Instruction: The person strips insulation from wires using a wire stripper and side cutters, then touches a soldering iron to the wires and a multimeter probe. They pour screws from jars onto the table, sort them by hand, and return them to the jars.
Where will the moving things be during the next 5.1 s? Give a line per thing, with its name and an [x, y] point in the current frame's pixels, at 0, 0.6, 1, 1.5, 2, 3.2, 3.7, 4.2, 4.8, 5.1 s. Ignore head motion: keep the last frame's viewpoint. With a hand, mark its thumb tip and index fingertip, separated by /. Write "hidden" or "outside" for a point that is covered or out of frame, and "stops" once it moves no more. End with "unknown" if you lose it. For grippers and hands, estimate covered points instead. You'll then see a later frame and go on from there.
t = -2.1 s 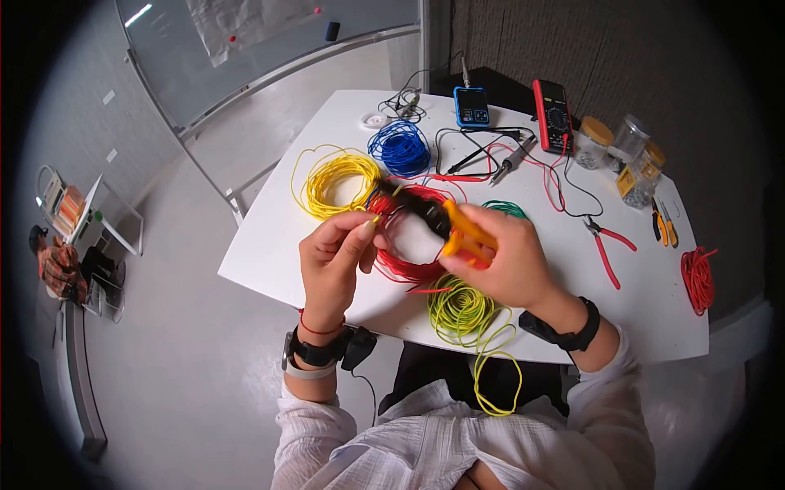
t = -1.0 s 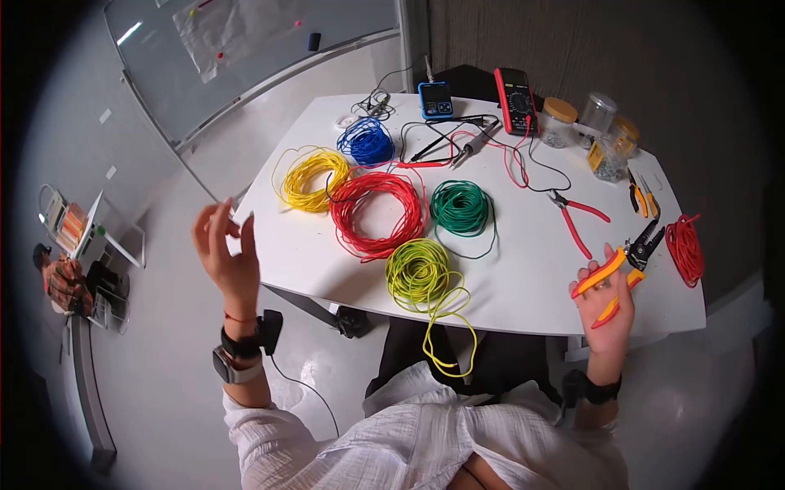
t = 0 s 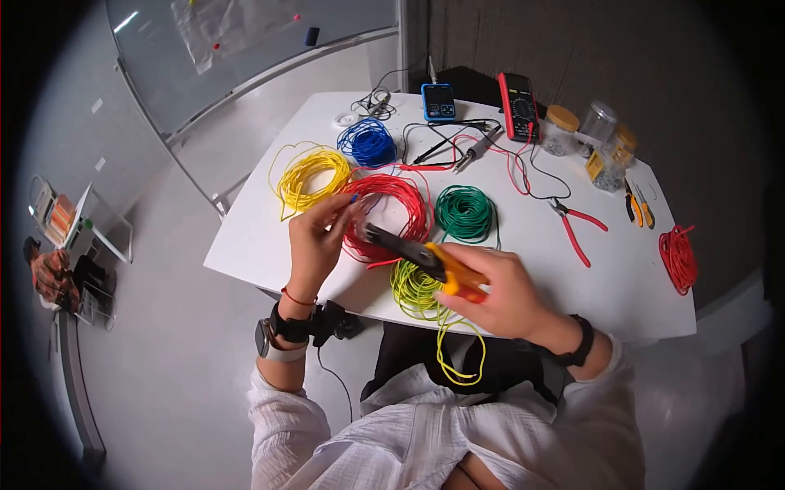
orange-handled wire stripper: [437, 266] [396, 209] [392, 219] [393, 221] [392, 221] [396, 228] [395, 227] [402, 213] stops
right hand: [440, 298]/[442, 247] [395, 238]/[411, 198] [396, 247]/[407, 201] [413, 250]/[405, 198] [411, 249]/[404, 198] [405, 254]/[408, 213] [404, 249]/[401, 253] [427, 227]/[423, 187] [413, 226]/[397, 248] [404, 232]/[395, 247]

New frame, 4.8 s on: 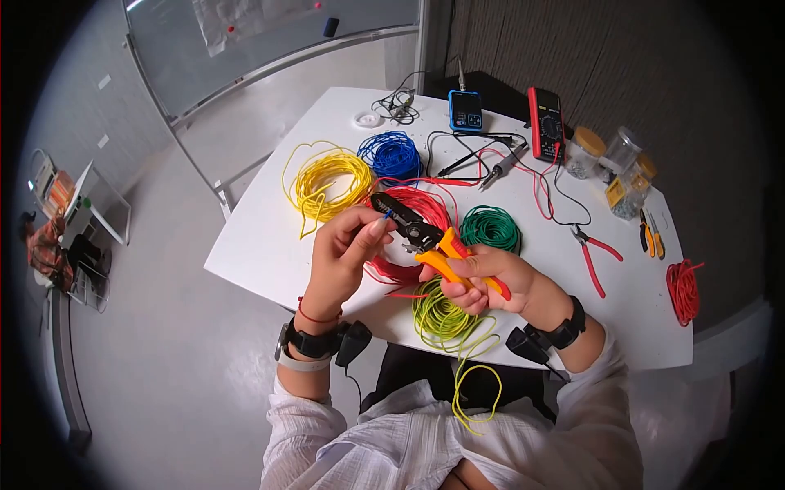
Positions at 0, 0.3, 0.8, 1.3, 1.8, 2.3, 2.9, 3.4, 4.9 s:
orange-handled wire stripper: [437, 244] [435, 246] [432, 249] [432, 252] [431, 245] [434, 248] [432, 249] [435, 238] [424, 260]
right hand: [450, 258]/[428, 277] [443, 266]/[426, 276] [433, 277]/[423, 277] [432, 281]/[429, 281] [430, 281]/[439, 250] [446, 270]/[428, 281] [446, 271]/[423, 285] [439, 268]/[451, 223] [430, 295]/[443, 244]

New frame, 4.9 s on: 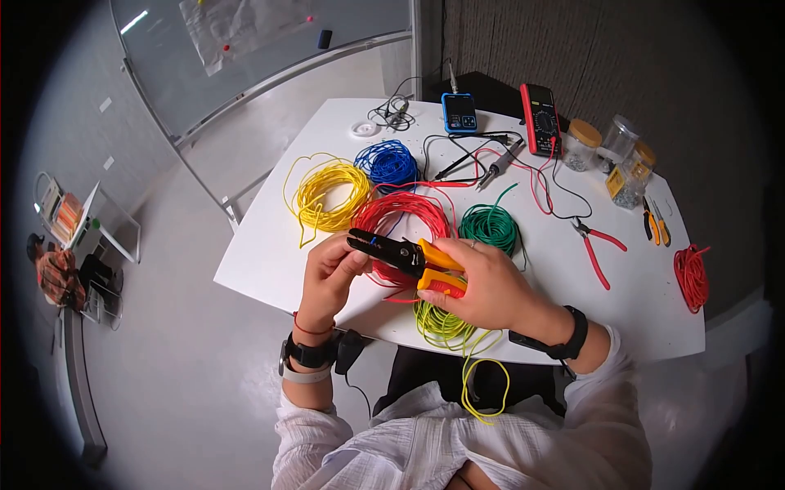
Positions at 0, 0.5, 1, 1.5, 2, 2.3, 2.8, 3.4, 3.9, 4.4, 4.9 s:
orange-handled wire stripper: [418, 261] [416, 264] [415, 265] [416, 263] [418, 264] [418, 262] [422, 259] [426, 249] [429, 245] [430, 241] [511, 168]
left hand: [365, 253]/[374, 256] [362, 256]/[374, 259] [362, 257]/[372, 259] [362, 256]/[375, 255] [364, 261]/[378, 255] [363, 253]/[376, 255] [363, 242]/[376, 246] [367, 233]/[381, 237] [369, 221]/[384, 229] [371, 240]/[382, 240] [371, 247]/[384, 245]
right hand: [425, 295]/[436, 245] [426, 297]/[437, 252] [426, 297]/[438, 255] [436, 295]/[438, 245] [435, 290]/[444, 253] [431, 287]/[442, 253] [426, 298]/[426, 267] [452, 294]/[427, 278] [455, 283]/[429, 283] [450, 268]/[454, 223] [513, 204]/[493, 189]

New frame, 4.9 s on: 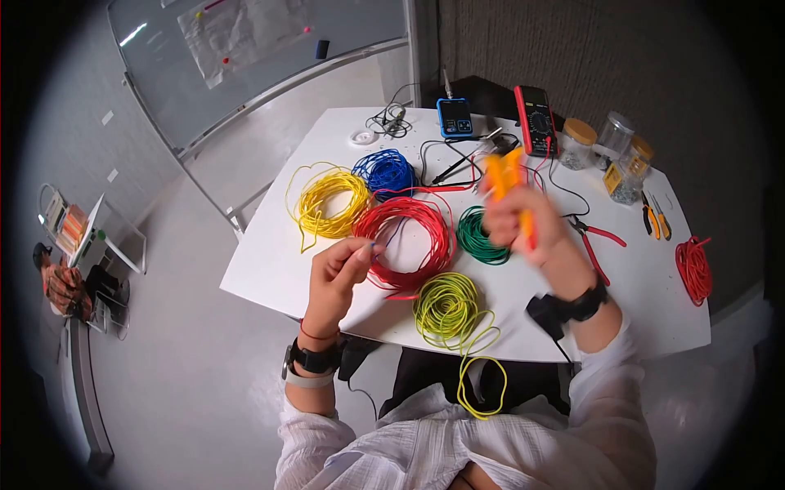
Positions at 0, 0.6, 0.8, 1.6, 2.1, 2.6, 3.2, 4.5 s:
orange-handled wire stripper: [500, 169] [463, 205] [467, 200] [376, 363] [368, 372] [392, 349] [579, 267] [584, 322]
left hand: [368, 250]/[381, 248] [341, 231]/[344, 218] [316, 224]/[315, 213] [307, 356]/[328, 346] [328, 406]/[344, 383] [325, 386]/[340, 383] [364, 394]/[371, 381] [453, 375]/[456, 364]
right hand: [503, 204]/[484, 190] [491, 256]/[461, 257] [495, 251]/[461, 253] [416, 364]/[367, 337] [391, 368]/[354, 346] [424, 354]/[387, 330] [563, 326]/[558, 280] [572, 360]/[562, 315]

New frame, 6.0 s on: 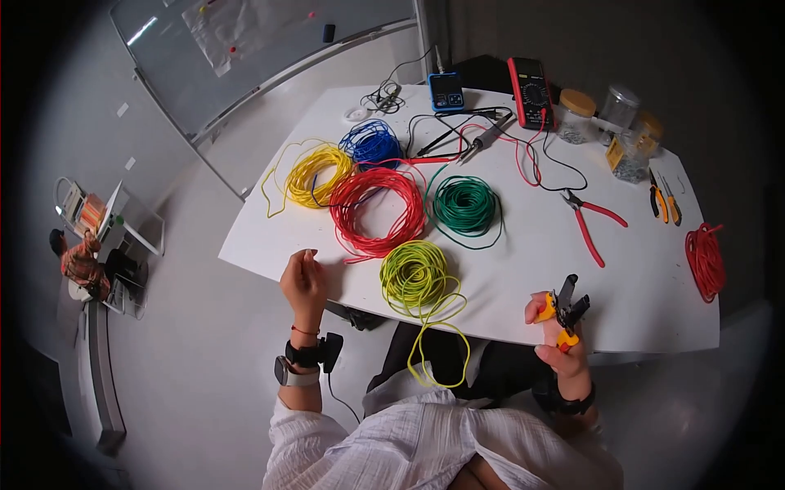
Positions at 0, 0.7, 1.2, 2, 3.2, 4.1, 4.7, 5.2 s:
orange-handled wire stripper: [563, 318] [561, 275] [534, 270] stops
gray soldering iron: [486, 138] [486, 138] [486, 138] [474, 147] [500, 132] [499, 151] [505, 145] [505, 145]
left hand: [309, 253]/[313, 253] [318, 253]/[318, 249] [320, 253]/[320, 250] [271, 315]/[269, 311] [346, 217]/[354, 208] [423, 114]/[425, 115] [406, 142]/[411, 144] [387, 147]/[390, 143]
right hand: [539, 354]/[536, 304] [567, 301]/[580, 262] [532, 296]/[545, 254] [483, 147]/[481, 145] [492, 136]/[489, 129] [492, 154]/[487, 139] [511, 112]/[509, 109] [497, 114]/[499, 116]

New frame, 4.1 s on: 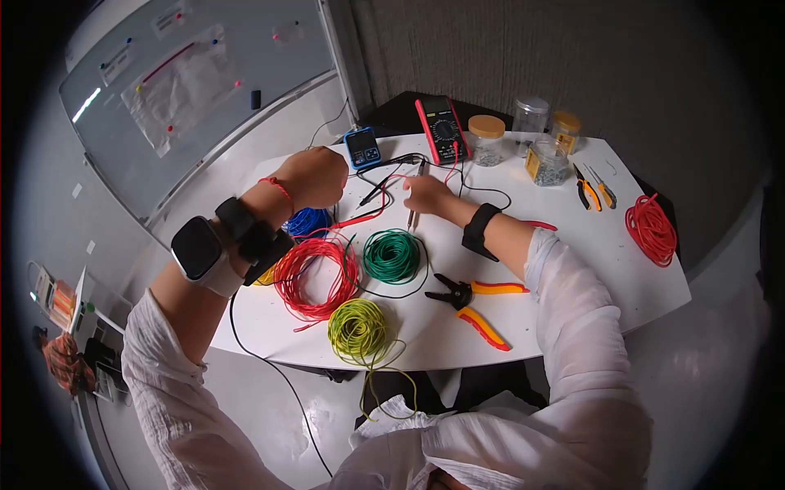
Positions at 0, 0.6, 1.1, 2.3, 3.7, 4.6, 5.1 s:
black multimeter probe: [374, 191] [374, 191] [372, 196] [468, 185] [497, 190] [527, 118] [486, 27]
red multimeter probe: [357, 219] [355, 221] [349, 222] [347, 222] [342, 150] [298, 162] [304, 182]
left hand: [330, 190]/[334, 188] [325, 214]/[330, 214] [308, 224]/[311, 218] [309, 218]/[319, 214] [339, 156]/[337, 154] [290, 169]/[291, 167] [299, 190]/[302, 186]
right hand: [411, 200]/[405, 186] [421, 155]/[420, 153] [410, 160]/[413, 161] [496, 163]/[485, 164] [486, 159]/[476, 161] [503, 100]/[498, 89] [468, 13]/[463, 7]

